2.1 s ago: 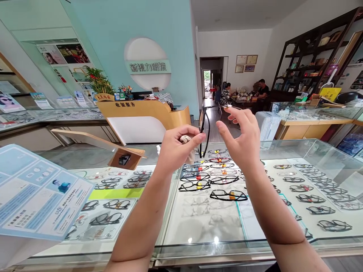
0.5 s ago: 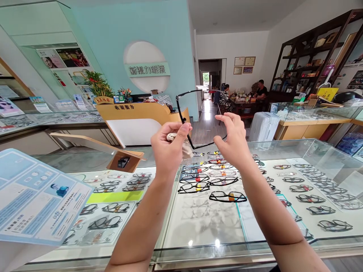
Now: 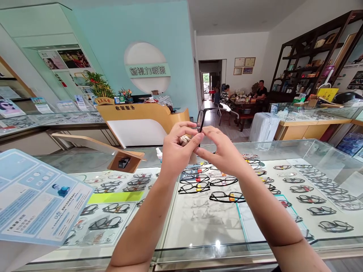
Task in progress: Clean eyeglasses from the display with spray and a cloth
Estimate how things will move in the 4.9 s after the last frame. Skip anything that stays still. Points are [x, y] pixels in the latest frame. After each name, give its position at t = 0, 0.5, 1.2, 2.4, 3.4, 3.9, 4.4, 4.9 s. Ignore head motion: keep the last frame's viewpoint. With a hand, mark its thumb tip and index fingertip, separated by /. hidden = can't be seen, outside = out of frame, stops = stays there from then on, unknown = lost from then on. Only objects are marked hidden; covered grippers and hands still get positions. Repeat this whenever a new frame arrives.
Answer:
black-framed eyeglasses with yellow tag: [202, 127] [202, 136] [231, 149] [228, 157] [211, 175] [218, 163] [222, 160] [224, 160]
beige cleaning cloth: [187, 144] [164, 181] [167, 177] [170, 181] stops
small white spray bottle: [159, 154] [160, 157] [161, 159] hidden [198, 171] [206, 176] [162, 154] [154, 162]
left hand: [204, 133]/[199, 138] [196, 143]/[196, 140] [178, 163]/[176, 164] unknown
right hand: [192, 150]/[192, 137] [192, 151]/[192, 143] [225, 161]/[221, 152] [226, 160]/[219, 164] [210, 177]/[204, 186] [218, 165]/[212, 174] [222, 161]/[214, 166] [224, 159]/[216, 163]

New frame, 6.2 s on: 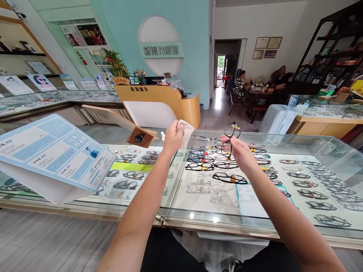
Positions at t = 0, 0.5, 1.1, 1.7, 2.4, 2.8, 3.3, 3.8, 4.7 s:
black-framed eyeglasses with yellow tag: [229, 140] [239, 106] [242, 103] [230, 107] [231, 105] [232, 105] [233, 105] [230, 106] [224, 124]
beige cleaning cloth: [185, 133] [225, 115] [236, 120] [232, 122] [233, 123] [232, 124] [231, 120] [225, 122] [218, 115]
left hand: [182, 124]/[181, 130] [213, 101]/[213, 107] [218, 109]/[221, 121] [232, 122]/[226, 126] [227, 114]/[225, 123] [236, 121]/[230, 117] [230, 119]/[227, 127] [226, 112]/[220, 130] [215, 104]/[214, 123]
right hand: [229, 138]/[221, 141] [240, 103]/[228, 108] [237, 103]/[226, 115] [229, 111]/[215, 111] [234, 110]/[211, 110] [233, 106]/[213, 109] [234, 107]/[218, 110] [227, 109]/[211, 110] [223, 121]/[218, 136]

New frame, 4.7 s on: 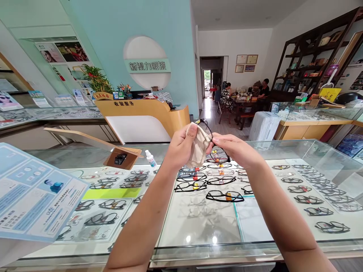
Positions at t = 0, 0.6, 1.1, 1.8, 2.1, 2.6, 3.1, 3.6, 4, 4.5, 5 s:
black-framed eyeglasses with yellow tag: [212, 142] [214, 142] [214, 142] [211, 145] [214, 144] [213, 144] [210, 147] [211, 143] [214, 136] [199, 146] [219, 136]
beige cleaning cloth: [199, 147] [202, 145] [203, 145] [200, 142] [199, 146] [200, 146] [201, 145] [196, 144] [191, 137] [193, 136] [190, 140]
left hand: [200, 122]/[202, 141] [214, 138]/[206, 133] [217, 143]/[205, 136] [203, 125]/[203, 138] [204, 135]/[201, 139] [214, 147]/[205, 137] [207, 130]/[202, 139] [191, 119]/[194, 134] [180, 116]/[190, 116] [180, 116]/[190, 110] [176, 115]/[188, 117]
right hand: [211, 139]/[207, 155] [212, 135]/[213, 149] [210, 137]/[210, 154] [209, 144]/[209, 163] [213, 141]/[213, 160] [212, 144]/[212, 161] [207, 147]/[207, 163] [211, 139]/[211, 157] [213, 135]/[207, 149] [196, 157]/[200, 162] [219, 132]/[212, 147]

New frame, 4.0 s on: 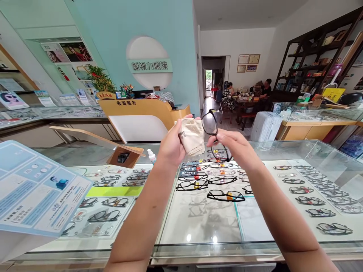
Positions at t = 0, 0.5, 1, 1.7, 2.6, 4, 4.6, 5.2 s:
black-framed eyeglasses with yellow tag: [216, 136] [200, 145] [221, 135] [227, 144] [202, 118] [211, 117] [207, 120] [214, 117]
beige cleaning cloth: [192, 137] [194, 136] [191, 139] [195, 144] [165, 135] [172, 137] [170, 138] [173, 134]
left hand: [182, 116]/[192, 115] [182, 115]/[191, 109] [178, 115]/[190, 117] [223, 150]/[211, 125] [198, 128]/[171, 109] [202, 127]/[183, 113] stops
right hand: [215, 135]/[208, 148] [197, 157]/[202, 161] [221, 132]/[214, 146] [226, 140]/[228, 162] [231, 132]/[242, 111] [232, 128]/[235, 114] [228, 130]/[230, 119] [233, 128]/[241, 109]

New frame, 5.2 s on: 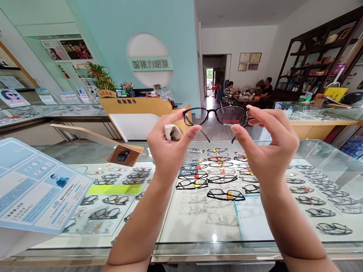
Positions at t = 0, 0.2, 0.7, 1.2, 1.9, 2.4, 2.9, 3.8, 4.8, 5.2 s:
black-framed eyeglasses with yellow tag: [214, 116] [217, 116] [218, 116] [212, 116] [209, 118] [210, 115] [209, 118] [204, 117] [210, 119] [210, 121]
beige cleaning cloth: [173, 132] [176, 133] [179, 133] [175, 135] [175, 136] [173, 131] [179, 131] [175, 139] [180, 134] [181, 140]
left hand: [202, 126]/[185, 111] [205, 126]/[188, 113] [206, 126]/[190, 115] [205, 128]/[185, 113] [202, 128]/[184, 110] [202, 125]/[183, 110] [203, 125]/[188, 108] [200, 129]/[170, 108] [203, 126]/[183, 107] [204, 130]/[179, 110]
right hand: [234, 126]/[243, 107] [236, 127]/[246, 106] [238, 124]/[246, 110] [234, 126]/[238, 114] [228, 127]/[230, 119] [229, 126]/[234, 114] [222, 130]/[232, 106] [231, 122]/[228, 109] [243, 120]/[236, 110] [241, 117]/[236, 110]

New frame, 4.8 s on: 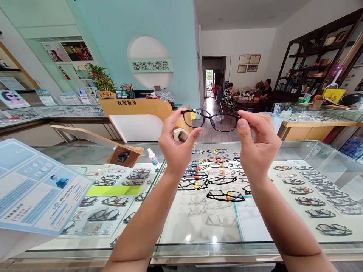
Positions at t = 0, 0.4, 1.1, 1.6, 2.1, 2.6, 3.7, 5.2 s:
black-framed eyeglasses with yellow tag: [210, 120] [210, 122] [212, 122] [212, 121] [210, 122] [211, 122] [218, 125] [191, 155]
beige cleaning cloth: [180, 135] [181, 141] [180, 139] [178, 137] [178, 139] [179, 137] [202, 161] [139, 146]
left hand: [202, 127]/[183, 108] [204, 131]/[179, 112] [206, 133]/[182, 112] [207, 135]/[183, 114] [205, 132]/[181, 118] [203, 126]/[182, 118] [217, 127]/[212, 144] [157, 143]/[145, 154]
right hand: [242, 121]/[235, 112] [240, 118]/[235, 111] [244, 116]/[239, 113] [242, 116]/[237, 114] [239, 116]/[234, 117] [242, 117]/[235, 120] [217, 135]/[215, 137] [196, 159]/[197, 159]

